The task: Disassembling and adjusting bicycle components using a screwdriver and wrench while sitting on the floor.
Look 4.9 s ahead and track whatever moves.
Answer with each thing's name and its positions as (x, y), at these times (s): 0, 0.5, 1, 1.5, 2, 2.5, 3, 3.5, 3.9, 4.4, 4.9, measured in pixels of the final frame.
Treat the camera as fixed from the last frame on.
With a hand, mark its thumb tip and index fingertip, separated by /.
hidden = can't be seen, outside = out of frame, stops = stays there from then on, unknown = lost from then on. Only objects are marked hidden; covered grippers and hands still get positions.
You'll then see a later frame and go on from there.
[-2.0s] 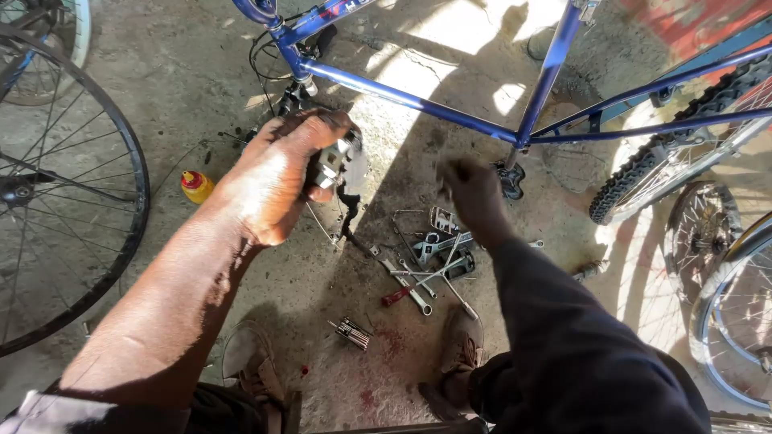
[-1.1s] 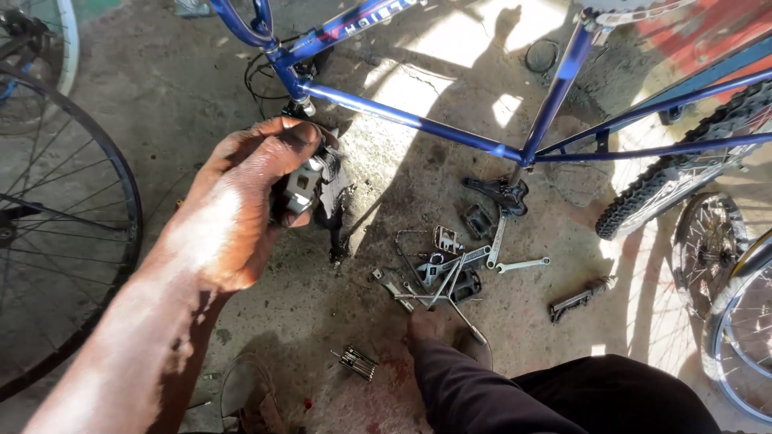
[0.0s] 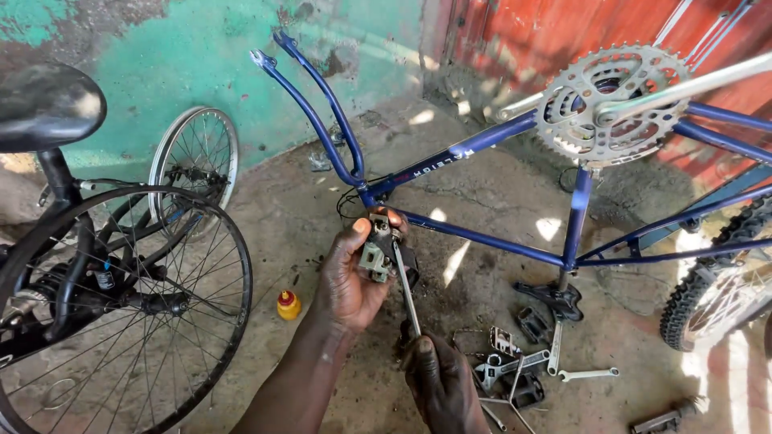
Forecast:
metal bicycle pedal: (376, 251) (375, 253) (367, 254) (423, 291) (469, 320) (460, 323) (457, 329) (456, 331) (454, 336) (453, 335) (432, 304)
long red-handled screwdriver: (411, 311) (459, 335) (531, 286) (585, 274) (547, 280) (580, 295) (569, 285) (584, 282) (549, 284) (517, 293) (577, 295)
dirty grey cloth strip: (408, 265) (402, 272) (381, 251) (445, 312) (474, 345) (482, 351) (483, 343) (483, 331) (481, 338) (476, 351) (450, 338)
left hand: (362, 227)/(390, 217) (369, 230)/(387, 221) (373, 227)/(375, 230) (431, 275)/(443, 263) (483, 314)/(489, 305) (476, 333)/(480, 321) (450, 315)/(474, 300) (459, 318)/(476, 313) (459, 326)/(464, 296) (459, 324)/(473, 300) (439, 303)/(452, 291)
right hand: (421, 342)/(403, 366) (475, 390)/(465, 379) (558, 340)/(546, 300) (521, 339)/(527, 331) (487, 339)/(474, 318) (496, 339)/(490, 323) (489, 340)/(489, 328) (498, 333)/(496, 325) (495, 345)/(497, 328) (494, 352)/(494, 342) (533, 354)/(529, 308)

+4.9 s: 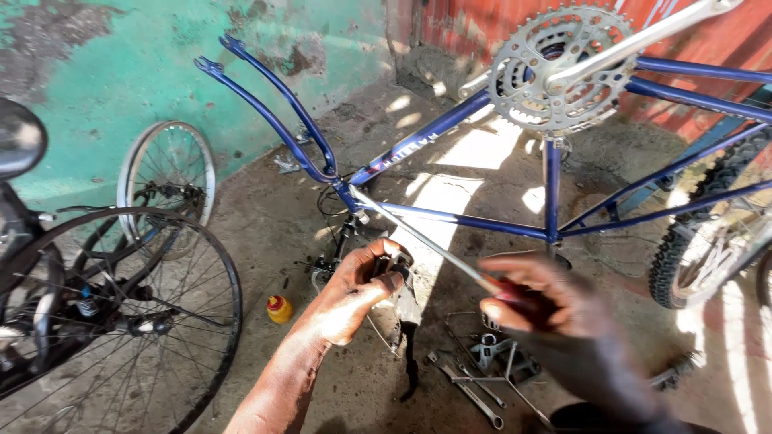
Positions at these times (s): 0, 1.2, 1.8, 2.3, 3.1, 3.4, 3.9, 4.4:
metal bicycle pedal: (388, 285) (370, 262) (347, 264) (313, 248) (315, 265) (317, 255) (328, 255) (315, 253)
long red-handled screwdriver: (452, 258) (473, 299) (438, 322) (394, 339) (397, 318) (390, 332) (398, 320) (401, 335)
dirty grey cloth strip: (409, 316) (399, 302) (380, 326) (331, 312) (337, 292) (348, 311) (345, 312) (342, 306)
left hand: (395, 283)/(407, 269) (382, 288)/(377, 256) (359, 226)/(350, 273) (297, 210)/(313, 214) (295, 201)/(310, 217) (292, 199)/(314, 229) (291, 205)/(322, 241) (279, 211)/(289, 202)
right hand: (490, 320)/(483, 275) (519, 333)/(499, 297) (477, 347)/(459, 333) (432, 364)/(409, 354) (435, 351)/(420, 321) (417, 371)/(409, 344) (444, 358)/(415, 330) (437, 347)/(408, 335)

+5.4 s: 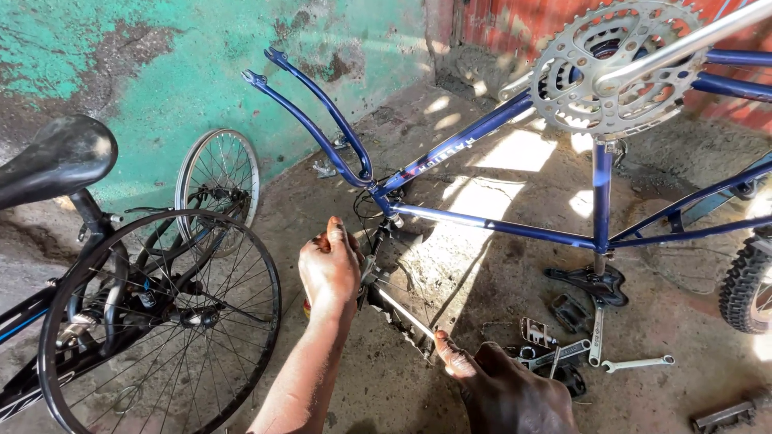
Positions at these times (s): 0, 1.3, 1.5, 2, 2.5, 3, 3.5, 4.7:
metal bicycle pedal: (362, 269) (349, 270) (349, 272) (348, 266) (389, 271) (391, 273) (404, 281) (442, 319)
long red-handled screwdriver: (425, 330) (420, 320) (422, 333) (472, 290) (455, 250) (462, 244) (482, 227) (507, 222)
dirty grey cloth strip: (386, 311) (377, 312) (369, 316) (372, 327) (428, 322) (443, 330) (454, 329) (471, 287)
left hand: (334, 221)/(357, 254) (313, 216)/(342, 245) (320, 214)/(343, 255) (317, 230)/(334, 240) (354, 247)/(370, 252) (352, 242)/(372, 252) (390, 239)/(399, 256) (463, 278)/(465, 283)
right hand: (478, 372)/(442, 347) (465, 368)/(442, 344) (458, 371)/(439, 347) (495, 346)/(492, 348) (448, 316)/(444, 297) (457, 308)/(454, 295) (477, 307)/(474, 287) (485, 294)/(496, 285)

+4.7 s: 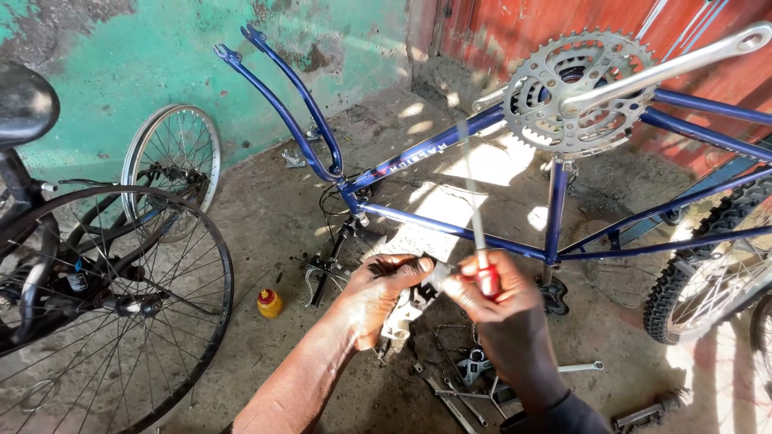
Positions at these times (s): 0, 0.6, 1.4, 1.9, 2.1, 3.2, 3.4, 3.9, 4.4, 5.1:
metal bicycle pedal: (405, 307) (400, 311) (359, 278) (404, 310) (405, 311) (394, 285) (397, 287) (397, 289) (402, 312) (418, 303)
long red-handled screwdriver: (476, 217) (465, 220) (448, 267) (532, 294) (538, 294) (564, 306) (564, 308) (565, 326) (559, 332) hidden
dirty grey cloth strip: (437, 277) (434, 275) (382, 239) (426, 273) (427, 275) (426, 272) (424, 273) (427, 267) (430, 263) (440, 277)
left hand: (430, 268)/(430, 273) (437, 280)/(438, 269) (376, 225)/(375, 229) (419, 260)/(416, 262) (419, 261)/(416, 264) (374, 232)/(343, 269) (381, 236)/(369, 266) (378, 233)/(372, 252) (425, 262)/(422, 267) (438, 264)/(439, 256)
right hand: (449, 285)/(460, 277) (451, 280)/(448, 268) (471, 284)/(484, 276) (435, 287)/(461, 285) (420, 293)/(462, 293) (434, 284)/(460, 289) (433, 281)/(464, 301) (441, 281)/(465, 292) (444, 280)/(488, 324) (454, 277)/(462, 333)

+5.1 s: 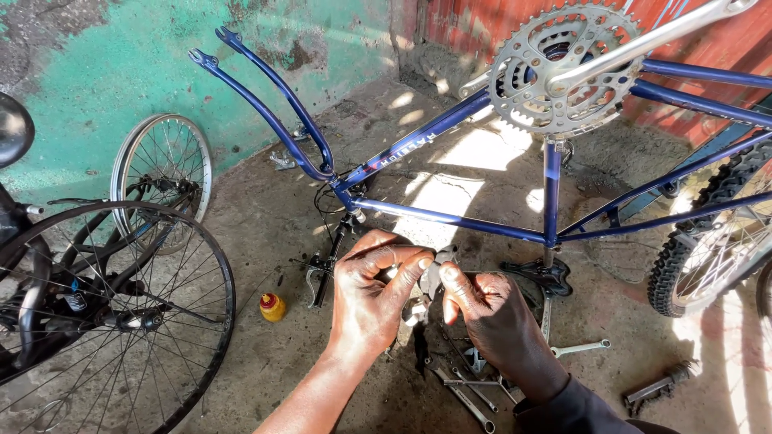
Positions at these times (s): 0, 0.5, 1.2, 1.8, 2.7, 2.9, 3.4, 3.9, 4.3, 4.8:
metal bicycle pedal: (411, 304) (416, 316) (387, 299) (393, 322) (378, 288) (388, 289) (394, 286) (402, 269) (316, 235) (284, 242)
long red-handled screwdriver: hidden hidden (446, 284) (541, 344) (524, 371) (528, 374) (423, 309) (458, 338) (403, 308) (368, 310)
dirty grey cloth strip: (433, 275) (430, 283) (393, 263) (421, 287) (403, 315) (409, 315) (402, 321) (422, 326) (347, 299) (308, 282)
left hand: (429, 262)/(430, 255) (429, 269)/(432, 260) (386, 241)/(388, 240) (418, 271)/(417, 263) (349, 227)/(358, 253) (380, 232)/(375, 262) (383, 235)/(385, 259) (423, 295)/(413, 265) (341, 248)/(328, 229) (237, 190)/(285, 196)
right hand: (447, 274)/(460, 329) (449, 277)/(444, 319) (419, 320)/(429, 232) (428, 301)/(422, 244) (435, 327)/(409, 302) (420, 321)/(416, 307) (416, 320)/(413, 300) (441, 308)/(445, 285) (420, 361)/(403, 310) (395, 343)/(376, 303)

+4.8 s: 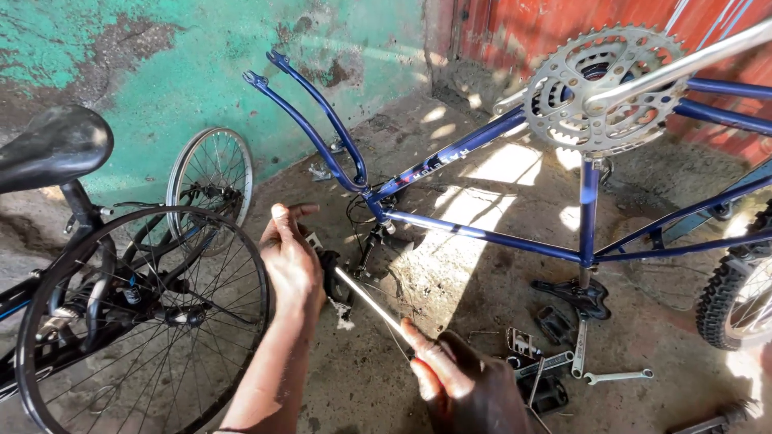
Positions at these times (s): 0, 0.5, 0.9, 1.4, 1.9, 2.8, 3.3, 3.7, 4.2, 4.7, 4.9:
metal bicycle pedal: (317, 256) (328, 258) (337, 276) (317, 250) (334, 265) (326, 241) (339, 280) (325, 259) (308, 305) (333, 272) (344, 275)
long red-handled screwdriver: (396, 325) (413, 329) (404, 326) (386, 338) (397, 333) (417, 317) (394, 345) (398, 343) (393, 351) (393, 356) (397, 357)
dirty grey cloth strip: (338, 295) (353, 317) (358, 320) (350, 321) (341, 302) (342, 280) (355, 321) (349, 334) (333, 325) (343, 346) (350, 334)
left hand: (276, 206)/(320, 213) (305, 213)/(322, 209) (305, 220)/(327, 210) (279, 212)/(299, 209) (321, 210)/(333, 249) (289, 204)/(312, 208) (316, 211)/(333, 255) (279, 216)/(315, 245) (293, 216)/(339, 277) (329, 261)/(319, 272) (333, 214)/(344, 265)
right hand: (421, 361)/(404, 319) (435, 365)/(421, 328) (424, 377)/(404, 347) (406, 380)/(394, 350) (408, 364)/(441, 336) (438, 348)/(434, 313) (413, 388)/(407, 352) (424, 376)/(395, 365) (430, 374)/(407, 352) (408, 392)/(403, 362) (418, 395)/(409, 369)

